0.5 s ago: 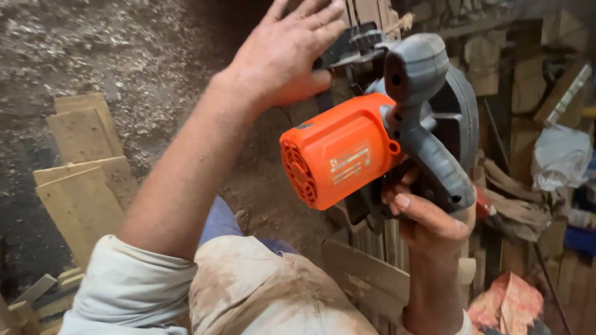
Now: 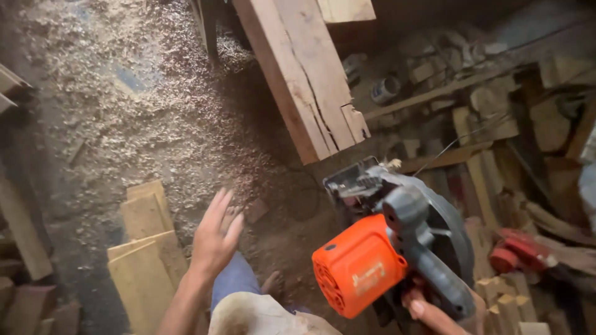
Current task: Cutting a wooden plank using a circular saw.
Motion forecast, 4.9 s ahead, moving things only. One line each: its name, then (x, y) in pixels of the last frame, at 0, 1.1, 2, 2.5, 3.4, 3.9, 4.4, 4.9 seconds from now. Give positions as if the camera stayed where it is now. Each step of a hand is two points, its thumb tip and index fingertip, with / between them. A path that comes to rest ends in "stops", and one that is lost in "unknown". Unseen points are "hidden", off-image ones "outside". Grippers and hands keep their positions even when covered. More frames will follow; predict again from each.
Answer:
orange and grey circular saw: (396, 247) (339, 195) (344, 185) (342, 181) (339, 180) (335, 177) (337, 175) (346, 174)
left hand: (241, 221)/(230, 194) (294, 157)/(288, 114) (290, 139)/(301, 104) (288, 137)/(300, 101) (288, 134)/(298, 102) (286, 131)/(297, 101) (287, 132)/(297, 97) (287, 130)/(295, 92)
right hand: (418, 304)/(417, 266) (357, 254)/(360, 215) (373, 238)/(368, 222) (366, 242)/(370, 217) (359, 240)/(362, 212) (356, 238)/(359, 211) (358, 237)/(362, 210) (372, 230)/(378, 201)

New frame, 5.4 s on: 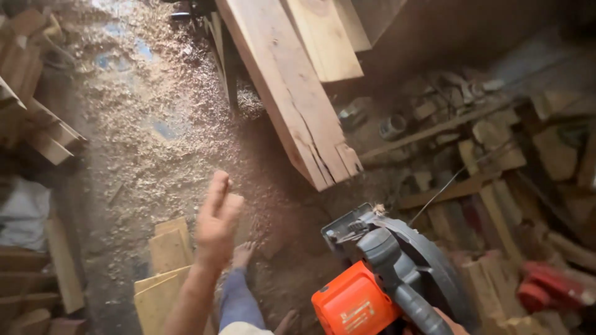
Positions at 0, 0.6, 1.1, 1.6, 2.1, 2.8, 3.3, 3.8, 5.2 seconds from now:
orange and grey circular saw: (365, 247) (416, 257) (385, 241) (373, 213) (372, 218) (374, 219) hidden hidden (366, 248)
pale yellow thick wooden plank: (324, 37) (324, 37) (324, 37) (324, 37) (324, 37) (324, 37) (324, 37) (324, 37) (298, 68)
left hand: (232, 200)/(228, 168) (266, 195)/(258, 183) (294, 161)/(264, 140) (250, 166)/(256, 166) (170, 45)/(248, 58) (180, 187)/(162, 167) (186, 291)/(170, 278) (208, 296)/(198, 287) (318, 85)/(295, 57)

